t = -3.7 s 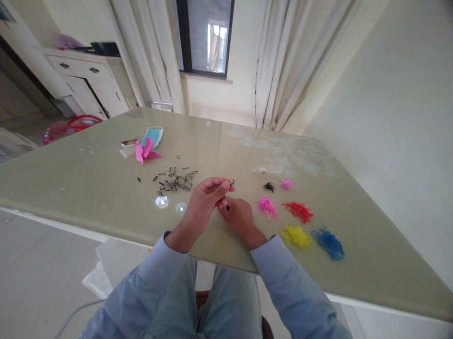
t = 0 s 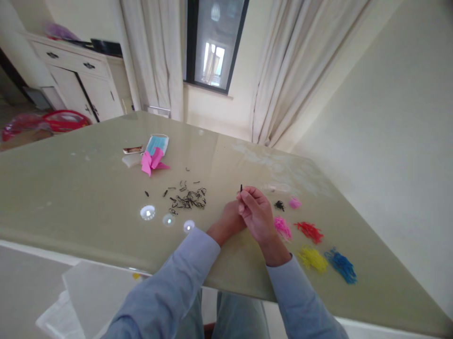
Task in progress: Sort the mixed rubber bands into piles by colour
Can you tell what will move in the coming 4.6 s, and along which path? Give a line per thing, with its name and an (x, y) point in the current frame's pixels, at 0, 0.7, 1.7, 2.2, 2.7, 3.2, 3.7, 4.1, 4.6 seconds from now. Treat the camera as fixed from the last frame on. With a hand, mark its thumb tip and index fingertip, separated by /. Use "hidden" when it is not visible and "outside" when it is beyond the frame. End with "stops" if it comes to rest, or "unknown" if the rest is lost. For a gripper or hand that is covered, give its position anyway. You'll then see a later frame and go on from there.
black rubber band: (241, 188) (272, 201) (288, 197) hidden hidden hidden hidden hidden hidden
black rubber band: (147, 194) (147, 194) (147, 194) (147, 194) (147, 194) (147, 194) (157, 191) (166, 189) (250, 204)
left hand: (250, 209)/(249, 213) (250, 210)/(250, 214) (249, 211)/(250, 213) (249, 211)/(251, 212) (242, 202)/(245, 202) (213, 206)/(215, 205) (145, 193)/(148, 195) (165, 186)/(166, 187) (250, 211)/(245, 205)
right hand: (243, 192)/(243, 192) (274, 207)/(271, 203) (291, 201)/(289, 202) (289, 203)/(287, 207) (243, 222)/(238, 226) (237, 225)/(232, 225) stops

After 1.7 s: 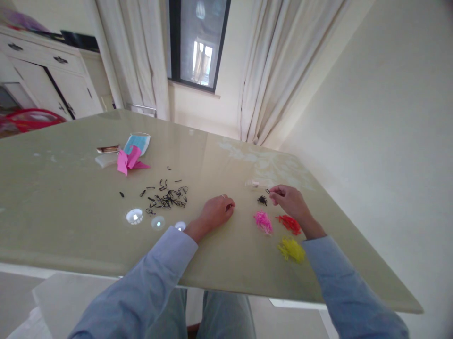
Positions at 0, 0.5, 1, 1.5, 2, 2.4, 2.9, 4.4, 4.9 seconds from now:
black rubber band: (122, 194) (122, 194) (122, 194) (122, 194) (131, 190) (140, 187) (221, 197) (277, 196) (262, 196)
left hand: (231, 207)/(233, 209) (231, 206)/(234, 208) (224, 198)/(227, 198) (191, 203)/(194, 202) (119, 193)/(123, 196) (137, 184)/(140, 185) (223, 205)/(220, 199) (273, 199)/(275, 198) (257, 198)/(260, 200)
right hand: (271, 194)/(270, 195) (271, 197)/(269, 201) (223, 218)/(219, 222) (218, 221)/(214, 222) (218, 221)/(215, 222) (218, 221)/(215, 220) (218, 222)/(215, 222) (214, 226)/(212, 227) unknown

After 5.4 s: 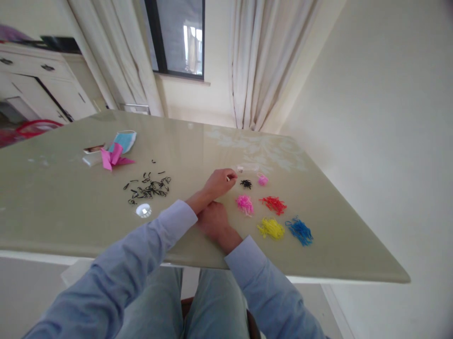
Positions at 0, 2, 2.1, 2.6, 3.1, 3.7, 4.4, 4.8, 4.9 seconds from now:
black rubber band: hidden (176, 178) (175, 186) (203, 182) (250, 178) hidden hidden hidden hidden
left hand: (233, 179)/(237, 179) (204, 189)/(205, 192) (204, 188)/(204, 193) (202, 188)/(206, 190) (202, 188)/(207, 189) (202, 188)/(208, 190) (193, 186)/(199, 185) (171, 179)/(169, 180) (170, 179)/(169, 180)
right hand: (197, 212)/(199, 213) (176, 179)/(177, 175) (181, 179)/(182, 176) (206, 185)/(201, 186) (249, 178)/(251, 181) (244, 176)/(243, 180) (197, 202)/(195, 203) stops

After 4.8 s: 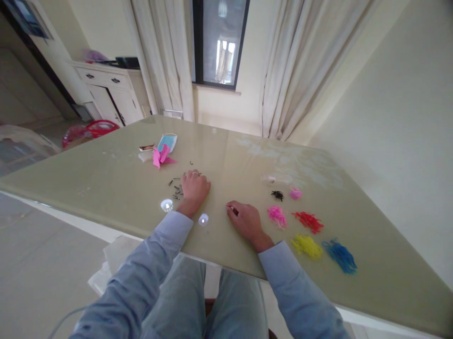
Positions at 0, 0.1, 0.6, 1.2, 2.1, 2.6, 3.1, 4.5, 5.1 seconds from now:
black rubber band: hidden hidden (215, 172) (241, 180) (285, 186) (281, 193) hidden hidden hidden
left hand: (207, 181)/(204, 182) (207, 181)/(204, 182) (213, 173)/(214, 176) (241, 179)/(242, 177) (282, 188)/(284, 187) (278, 190)/(281, 194) (264, 184)/(268, 184) (236, 191)/(239, 194) (236, 192)/(239, 195)

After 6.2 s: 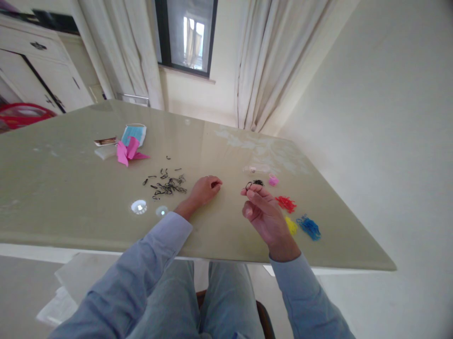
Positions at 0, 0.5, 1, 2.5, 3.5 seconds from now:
black rubber band: (248, 186) (263, 181) hidden hidden hidden
left hand: (218, 185)/(222, 185) (217, 185)/(221, 185) (218, 185)/(221, 185) (151, 196)/(154, 198) (242, 193)/(240, 196)
right hand: (250, 192)/(250, 189) (269, 183)/(266, 185) (262, 182)/(259, 184) (220, 204)/(218, 204) (221, 207)/(219, 208)

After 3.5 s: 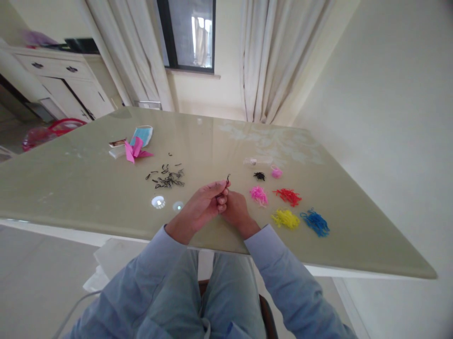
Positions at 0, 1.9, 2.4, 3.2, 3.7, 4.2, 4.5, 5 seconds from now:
black rubber band: hidden hidden hidden (183, 183) (184, 177) (210, 177) (226, 175) (257, 181)
left hand: (227, 184)/(228, 187) (219, 176)/(221, 179) unknown
right hand: (217, 200)/(217, 201) (220, 193)/(216, 195) (188, 177)/(184, 179) (187, 183)/(185, 186) (185, 176)/(184, 178) (208, 181)/(209, 187) (224, 180)/(226, 187) (255, 178)/(258, 183)

